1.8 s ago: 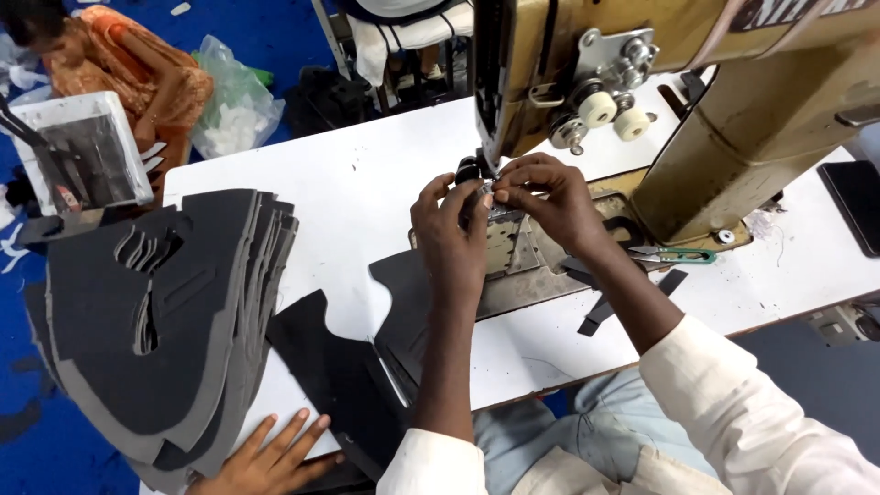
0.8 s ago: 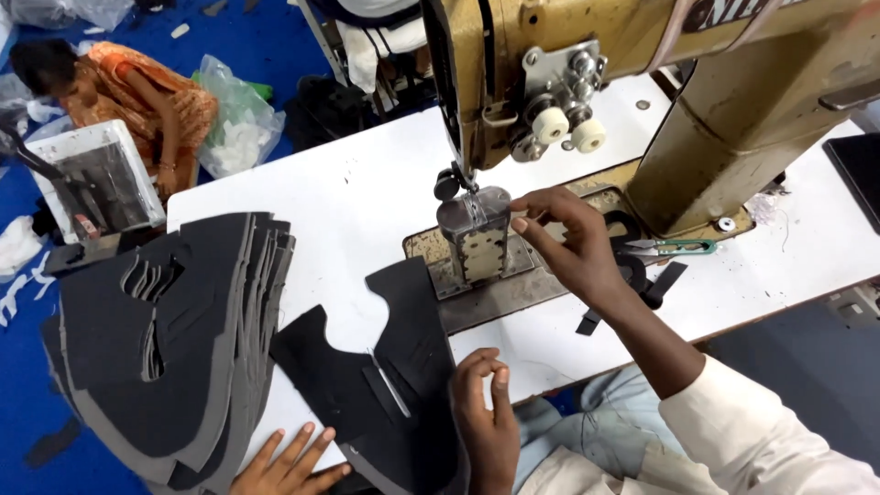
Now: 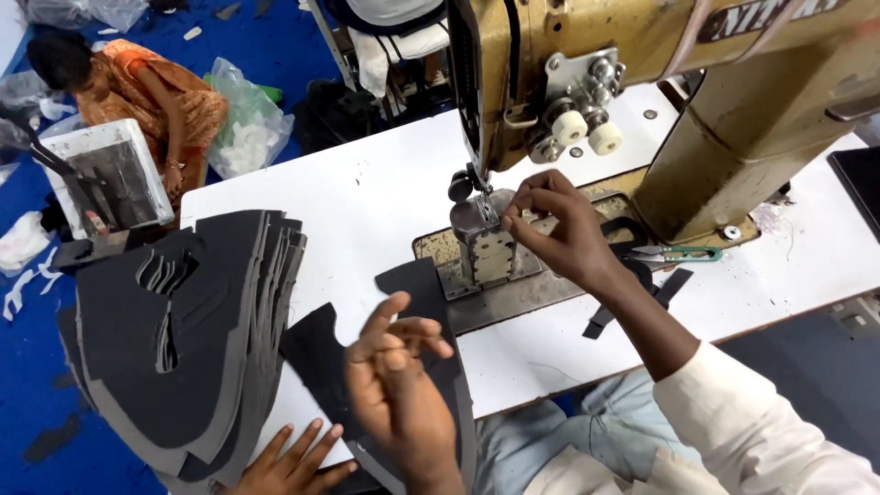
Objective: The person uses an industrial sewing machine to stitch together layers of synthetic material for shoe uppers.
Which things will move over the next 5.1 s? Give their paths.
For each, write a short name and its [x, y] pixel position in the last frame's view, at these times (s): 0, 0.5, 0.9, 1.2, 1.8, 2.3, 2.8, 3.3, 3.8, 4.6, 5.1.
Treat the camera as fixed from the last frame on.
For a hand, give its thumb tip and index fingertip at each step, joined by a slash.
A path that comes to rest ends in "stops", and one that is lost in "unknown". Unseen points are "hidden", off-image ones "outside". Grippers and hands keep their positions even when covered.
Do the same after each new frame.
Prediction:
left hand: [420, 382]/[424, 357] [439, 321]/[444, 316] [465, 256]/[454, 249] [483, 231]/[472, 221] [479, 223]/[473, 222] [452, 255]/[449, 256] [470, 246]/[465, 246] [479, 244]/[472, 240] [485, 256]/[452, 239] [476, 283]/[474, 278] [459, 278]/[452, 273]
right hand: [507, 223]/[512, 218] [515, 244]/[517, 240] [527, 228]/[532, 218] [524, 227]/[524, 221] [513, 246]/[510, 238] [519, 220]/[523, 222] [519, 216]/[521, 217] [525, 213]/[527, 220] [521, 207]/[515, 215] [535, 210]/[540, 216] [528, 219]/[533, 210]

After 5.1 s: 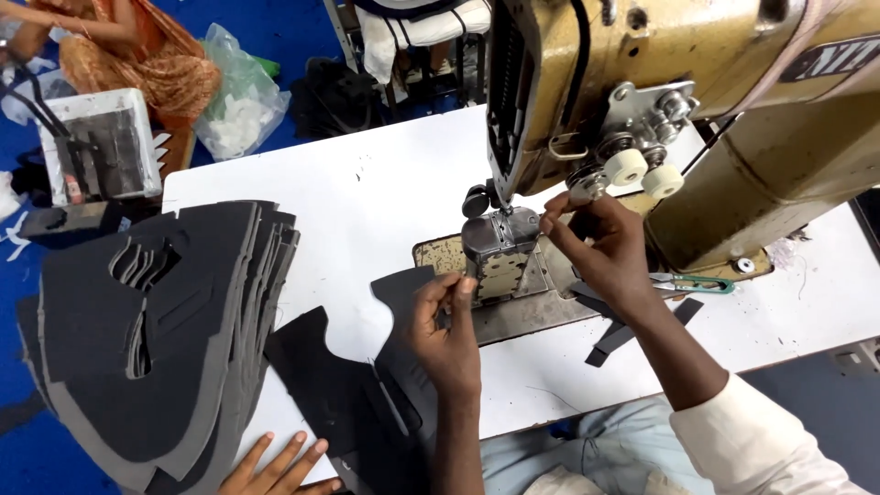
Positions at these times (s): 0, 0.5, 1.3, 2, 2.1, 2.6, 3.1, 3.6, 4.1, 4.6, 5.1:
left hand: [468, 282]/[461, 275] [531, 287]/[519, 271] [498, 229]/[492, 222] [482, 242]/[479, 231] [477, 240]/[473, 232] [485, 262]/[480, 252] [521, 272]/[514, 262] [529, 271]/[525, 253] [506, 232]/[486, 231] [491, 254]/[486, 258] [512, 306]/[505, 310]
right hand: [546, 224]/[552, 214] [526, 254]/[532, 235] [550, 236]/[560, 218] [536, 227]/[539, 215] [527, 226]/[525, 216] [520, 226]/[513, 213] [522, 233]/[520, 216] [513, 241]/[518, 231] [528, 237]/[529, 233] [533, 232]/[536, 221] [524, 219]/[521, 214]

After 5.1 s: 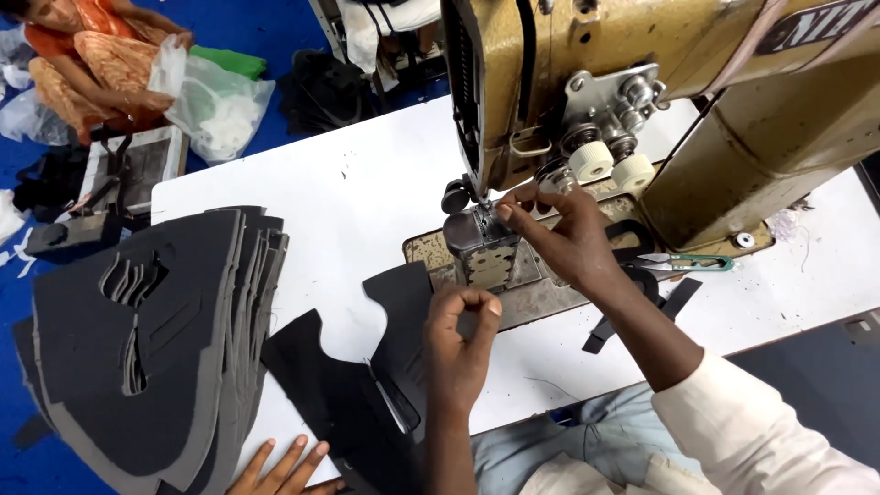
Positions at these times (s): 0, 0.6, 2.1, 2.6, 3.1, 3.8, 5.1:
green thread snips: [687, 263] [687, 263] [687, 263] [687, 263] [687, 263] [687, 263] [531, 423]
left hand: [496, 304]/[491, 308] [524, 348]/[516, 351] [482, 334]/[484, 322] [517, 346]/[522, 343] [494, 343]/[497, 342] [515, 416]/[517, 410] [540, 436]/[536, 440]
right hand: [504, 212]/[502, 206] [490, 255]/[501, 242] unknown

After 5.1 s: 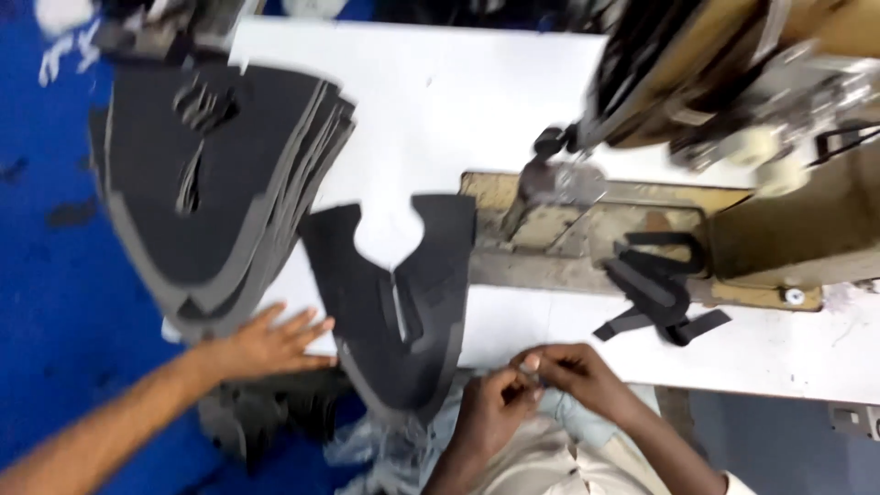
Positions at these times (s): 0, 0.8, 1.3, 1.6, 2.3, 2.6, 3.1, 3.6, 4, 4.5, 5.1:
black shoe upper piece: [396, 305] [396, 305] [396, 305] [396, 305] [428, 316] [429, 319] [431, 312] [428, 313] [427, 310] [427, 315] [486, 275]
green thread snips: [531, 375] [688, 272] [722, 284] stops
left hand: [535, 389]/[529, 391] [499, 127]/[529, 110] [484, 256]/[484, 209] [385, 347]/[362, 327] [418, 362]/[401, 341] [426, 362]/[422, 349] [440, 355]/[432, 354] [442, 356]/[430, 349] [439, 353]/[428, 349] [453, 376]/[433, 359] [514, 323]/[482, 289]
right hand: [535, 356]/[519, 362] [681, 282]/[696, 249] [570, 230]/[591, 195] [605, 197]/[602, 201] [464, 360]/[454, 336] [469, 359]/[458, 336] [459, 367]/[450, 346] [461, 364]/[449, 345] [461, 362]/[452, 345] [466, 346]/[458, 324] [533, 280]/[531, 276]

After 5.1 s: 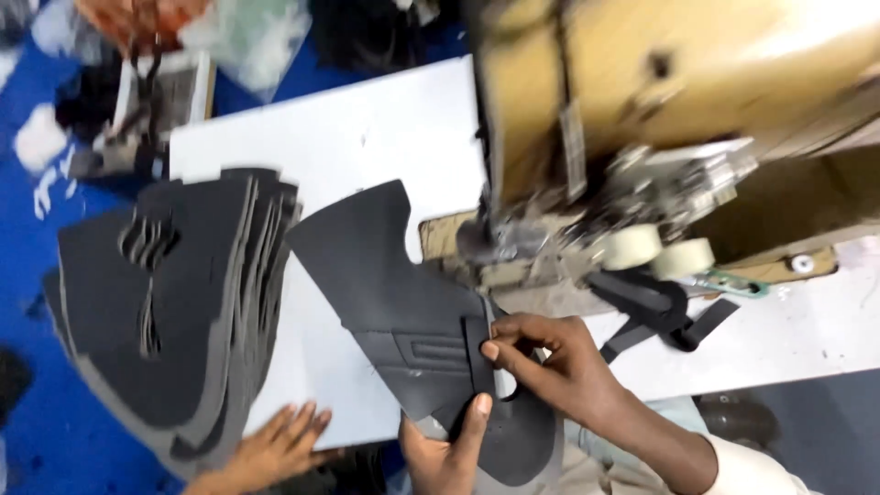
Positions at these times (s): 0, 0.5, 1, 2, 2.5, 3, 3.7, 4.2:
black shoe upper piece: [447, 344] [488, 321] [485, 318] [506, 320] [504, 315] [495, 306] [506, 312] [514, 302]
left hand: [482, 398]/[446, 360] [510, 340]/[461, 307] [511, 341]/[466, 307] [494, 327]/[453, 298] [489, 316]/[450, 287] [490, 297]/[453, 272] [488, 277]/[444, 250] [487, 274]/[409, 256]
right hand: [489, 349]/[490, 340] [516, 293]/[522, 285] [505, 304]/[513, 283] [548, 325]/[543, 284] [522, 326]/[530, 281] [522, 330]/[519, 303] [570, 317]/[539, 321] [623, 286]/[662, 222]

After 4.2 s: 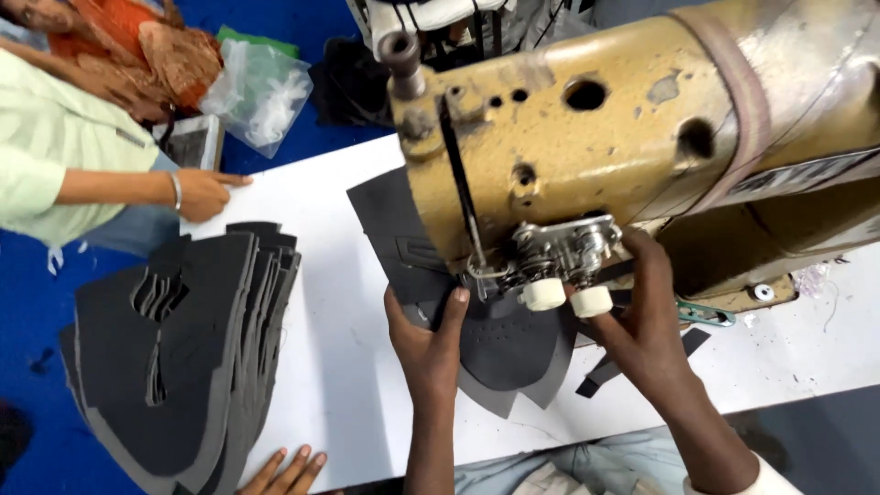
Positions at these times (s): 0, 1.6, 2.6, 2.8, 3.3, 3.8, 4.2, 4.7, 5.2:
black shoe upper piece: [481, 313] [468, 303] [445, 307] [440, 302] [460, 310] [464, 325] [464, 342] [455, 358] [452, 348]
left hand: [463, 292]/[394, 280] [446, 264]/[423, 235] [470, 323]/[446, 310] [457, 308]/[446, 301] [439, 283]/[424, 277] [440, 269]/[435, 259] [435, 262]/[414, 235] [452, 302]/[405, 262] [453, 304]/[375, 255]
right hand: [578, 296]/[608, 239] [517, 311]/[499, 281] [494, 320]/[484, 295] [489, 315]/[478, 289] [511, 309]/[489, 276] [522, 315]/[497, 285] [491, 345]/[486, 301] [493, 385]/[474, 301] [498, 356]/[472, 290]

